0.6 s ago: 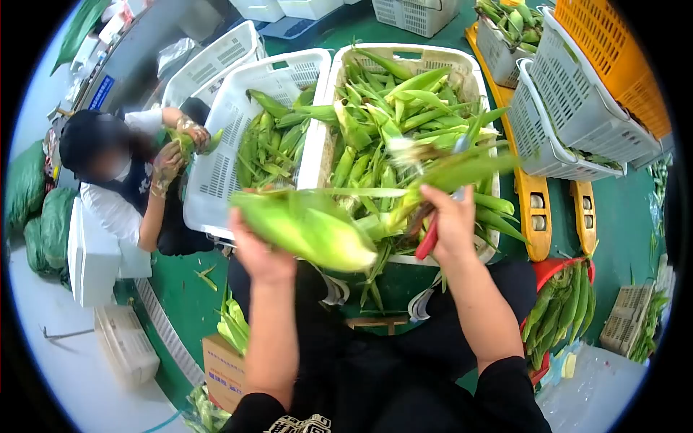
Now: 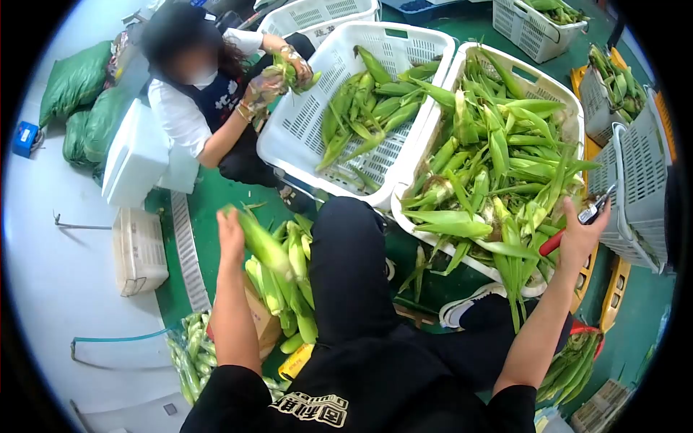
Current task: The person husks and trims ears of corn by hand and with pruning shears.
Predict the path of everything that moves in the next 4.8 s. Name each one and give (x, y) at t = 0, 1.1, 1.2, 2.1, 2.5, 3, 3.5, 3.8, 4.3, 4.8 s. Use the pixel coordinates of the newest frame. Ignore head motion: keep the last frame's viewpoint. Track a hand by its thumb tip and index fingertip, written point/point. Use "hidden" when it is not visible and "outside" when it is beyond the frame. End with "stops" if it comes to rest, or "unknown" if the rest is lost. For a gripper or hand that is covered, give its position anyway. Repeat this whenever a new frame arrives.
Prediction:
red-handled pruning shears: (583, 219) (597, 215) (597, 214) (606, 222) (597, 222) (538, 225) (530, 226) (574, 217) (502, 235) (511, 232)
large green corn ear: hidden (495, 183) (495, 183) (495, 183) (479, 178) (496, 171) (522, 187) (508, 162) (514, 161) (545, 202)
left hand: (232, 211)/(233, 209) (462, 162)/(457, 160) (452, 154)/(443, 141) (453, 117)/(445, 105) (475, 191)/(469, 162) (494, 178)/(494, 155) (517, 193)/(513, 186) (500, 150)/(498, 109) (433, 142)/(424, 118) (495, 213)/(485, 186)
right hand: (568, 196)/(602, 194) (611, 228)/(606, 202) (609, 226)/(603, 200) (608, 228)/(606, 210) (598, 226)/(589, 210) (534, 242)/(544, 197) (529, 237)/(541, 199) (560, 219)/(575, 192) (494, 251)/(490, 210) (503, 245)/(493, 232)

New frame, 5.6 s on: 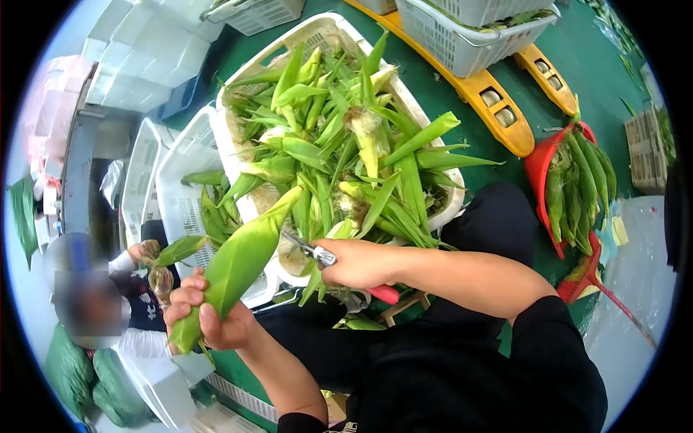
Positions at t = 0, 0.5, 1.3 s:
red-handled pruning shears: (323, 255) (322, 244) (332, 168)
large green corn ear: (238, 263) (253, 269) (244, 258)
left hand: (206, 310)/(182, 308) (228, 312)/(203, 310) (205, 310)/(193, 292)
right hand: (325, 275)/(312, 258) (321, 266)/(313, 247) (300, 188)/(317, 151)

